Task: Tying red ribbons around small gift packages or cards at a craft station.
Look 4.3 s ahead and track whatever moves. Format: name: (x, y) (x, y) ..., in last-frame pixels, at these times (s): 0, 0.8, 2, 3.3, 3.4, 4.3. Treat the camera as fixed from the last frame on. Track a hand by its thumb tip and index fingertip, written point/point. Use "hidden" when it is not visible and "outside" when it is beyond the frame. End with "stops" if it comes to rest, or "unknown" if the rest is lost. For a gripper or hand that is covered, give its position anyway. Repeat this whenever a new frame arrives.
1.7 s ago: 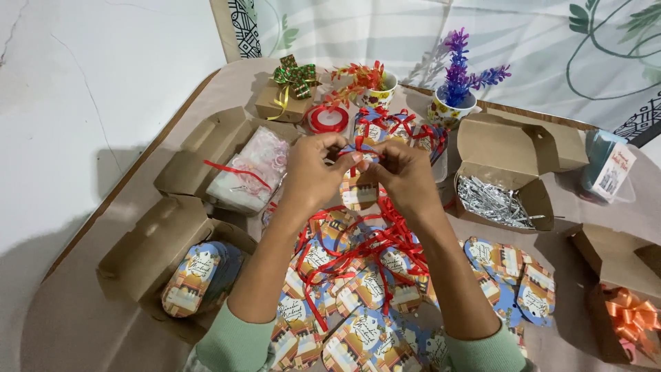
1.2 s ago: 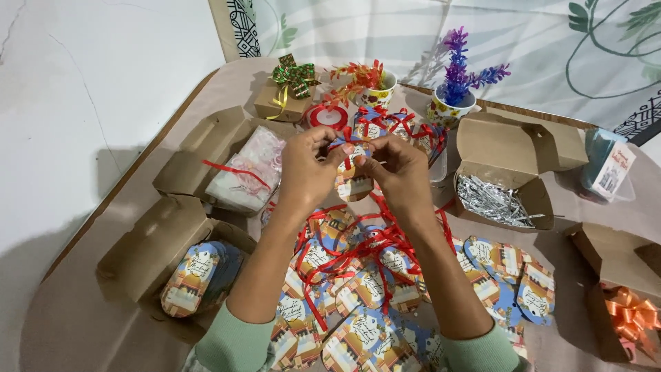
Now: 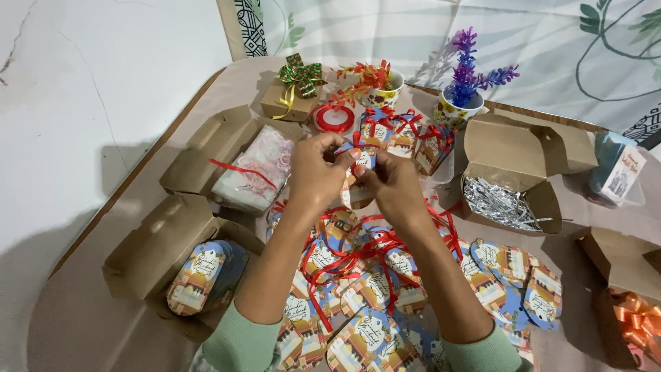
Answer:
printed gift card with red bow: (357, 176) (359, 174) (363, 167) (417, 132) (419, 133) (412, 141)
left hand: (355, 149)/(353, 149) (353, 149)/(351, 149) (359, 161)/(347, 140) (334, 145)/(334, 141) (329, 152)/(331, 149) (330, 158)/(332, 157)
right hand: (353, 171)/(352, 174) (358, 165)/(358, 164) (373, 159)/(371, 160) (428, 141)/(435, 144) (436, 140)/(442, 143) (430, 152)/(430, 152)

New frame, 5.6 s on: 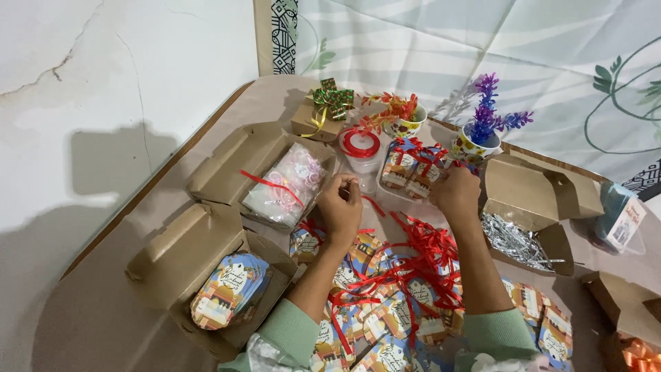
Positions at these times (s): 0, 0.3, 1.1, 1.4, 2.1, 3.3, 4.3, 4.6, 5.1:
printed blue and brown gift card: (364, 254) (364, 254) (364, 254) (364, 254) (364, 254) (406, 256) (405, 263) (403, 262) (399, 259)
left hand: (355, 182)/(356, 181) (355, 182)/(356, 180) (355, 182)/(356, 182) (354, 181)/(356, 179) (359, 180)/(362, 178) (404, 238)/(399, 231) (382, 253)/(388, 255) (374, 257)/(380, 263) (395, 257)/(390, 254)
right hand: (441, 187)/(439, 191) (441, 180)/(439, 185) (441, 177)/(439, 181) (400, 211)/(396, 206) (373, 240)/(371, 218) (499, 239)/(500, 238) (503, 221)/(500, 224) (490, 224)/(496, 213) (419, 249)/(421, 243)

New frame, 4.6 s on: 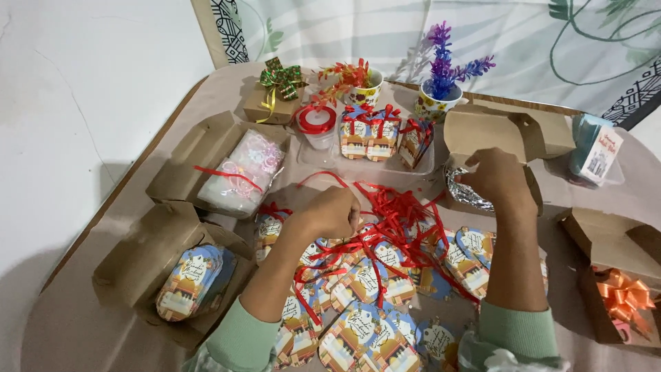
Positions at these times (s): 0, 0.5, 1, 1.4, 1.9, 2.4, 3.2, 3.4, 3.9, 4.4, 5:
printed blue and brown gift card: (354, 227) (343, 224) (330, 220) stops
short red ribbon strip: hidden (371, 213) (371, 196) (372, 184) (362, 181) (362, 175) (370, 181) (362, 184) (365, 178) (362, 168) (356, 160)
left hand: (344, 230)/(350, 235) (359, 226)/(355, 223) (369, 203)/(370, 188) (359, 195)/(366, 196) (352, 186)/(356, 185) (344, 177)/(349, 179) (348, 170)/(355, 171) (357, 171)/(366, 175) (361, 181)/(363, 184) (349, 156)/(355, 168) (333, 143)/(339, 144)
right hand: (459, 179)/(465, 166) (394, 216)/(397, 209) (382, 195)/(379, 197) (392, 177)/(387, 180) (374, 177)/(370, 181) (394, 171)/(386, 169) (376, 178)/(373, 171) (370, 180)/(366, 174) (373, 175)/(369, 172) (374, 181)/(367, 181) (358, 174)/(361, 174)

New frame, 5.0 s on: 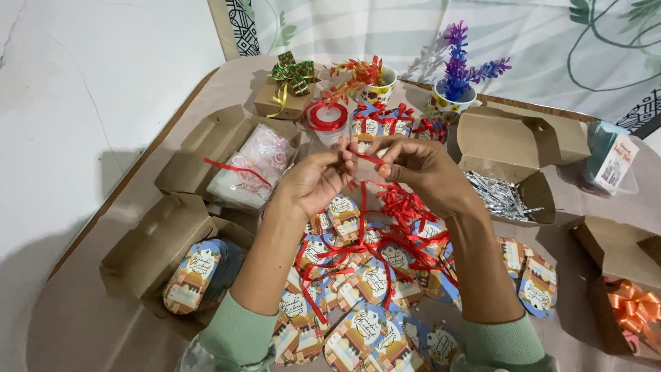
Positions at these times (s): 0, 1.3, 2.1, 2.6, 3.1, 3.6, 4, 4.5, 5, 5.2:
short red ribbon strip: (368, 158) (363, 150) (362, 151) (358, 148) (354, 151) (357, 148) (351, 157) (359, 150) (358, 158) (355, 159)
left hand: (344, 140)/(350, 142) (355, 148)/(356, 147) (355, 144)/(353, 152) (353, 144)/(349, 149) (350, 142)/(345, 148) (351, 155)/(352, 148) (350, 159)/(351, 149) (358, 156)/(355, 149) (353, 159)/(352, 152) (351, 156)/(350, 151)
right hand: (371, 172)/(374, 173) (359, 153)/(362, 151) (359, 157)/(367, 148) (358, 156)/(359, 147) (352, 155)/(351, 151) (356, 155)/(357, 146) (353, 157)/(353, 152) (357, 157)/(361, 143) (355, 163)/(354, 154) (354, 160)/(352, 151)

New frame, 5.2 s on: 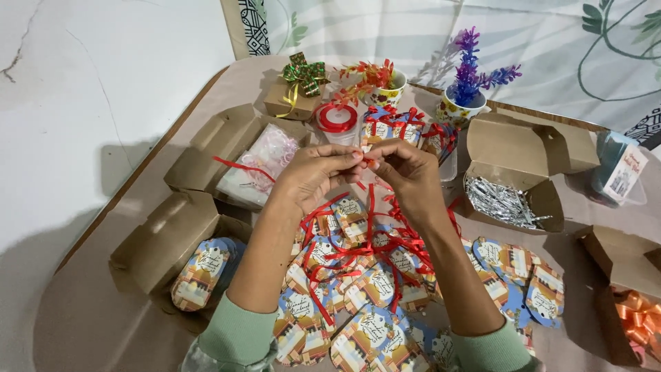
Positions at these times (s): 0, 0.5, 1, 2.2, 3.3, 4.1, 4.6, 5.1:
short red ribbon strip: (366, 161) (364, 161) (369, 159) (372, 158) (376, 163) (382, 162) stops
left hand: (361, 158)/(360, 153) (366, 164)/(362, 154) (370, 164)/(368, 151) (364, 161)/(369, 150) (370, 159)/(378, 152) (374, 162)/(381, 154) (375, 158)/(381, 149) (380, 159)/(382, 149)
right hand: (365, 163)/(364, 154) (364, 165)/(364, 155) (370, 160)/(371, 155) (376, 159)/(372, 153) (379, 168)/(379, 157) (376, 163)/(377, 153) (390, 154)/(379, 148) (383, 163)/(374, 151)

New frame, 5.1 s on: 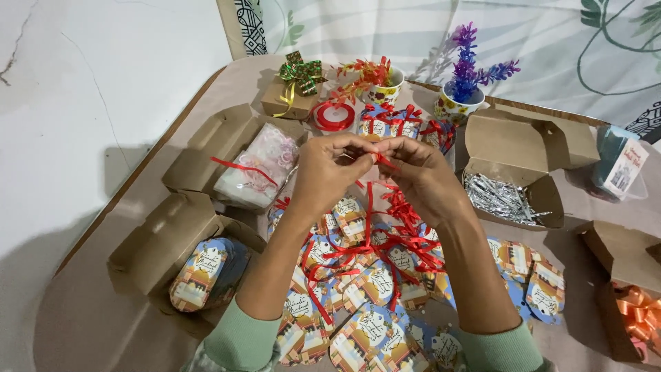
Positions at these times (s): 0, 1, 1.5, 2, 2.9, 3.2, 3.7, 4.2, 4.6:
short red ribbon strip: (381, 159) (380, 155) (374, 146) (376, 148) (376, 155) (372, 154) (375, 157) (375, 160) (367, 150)
left hand: (377, 156)/(379, 146) (369, 157)/(373, 145) (370, 153)/(369, 136) (362, 149)/(362, 144) (365, 169)/(370, 167) (364, 167)/(367, 167) (369, 155)/(372, 165) (369, 171)/(371, 171) (356, 143)/(363, 141)
right hand: (380, 160)/(372, 149) (384, 156)/(381, 145) (398, 134)/(378, 134) (395, 148)/(384, 144) (385, 146)/(388, 148) (391, 155)/(382, 154) (397, 165)/(388, 160) (397, 155)/(384, 151) (384, 170)/(370, 158)

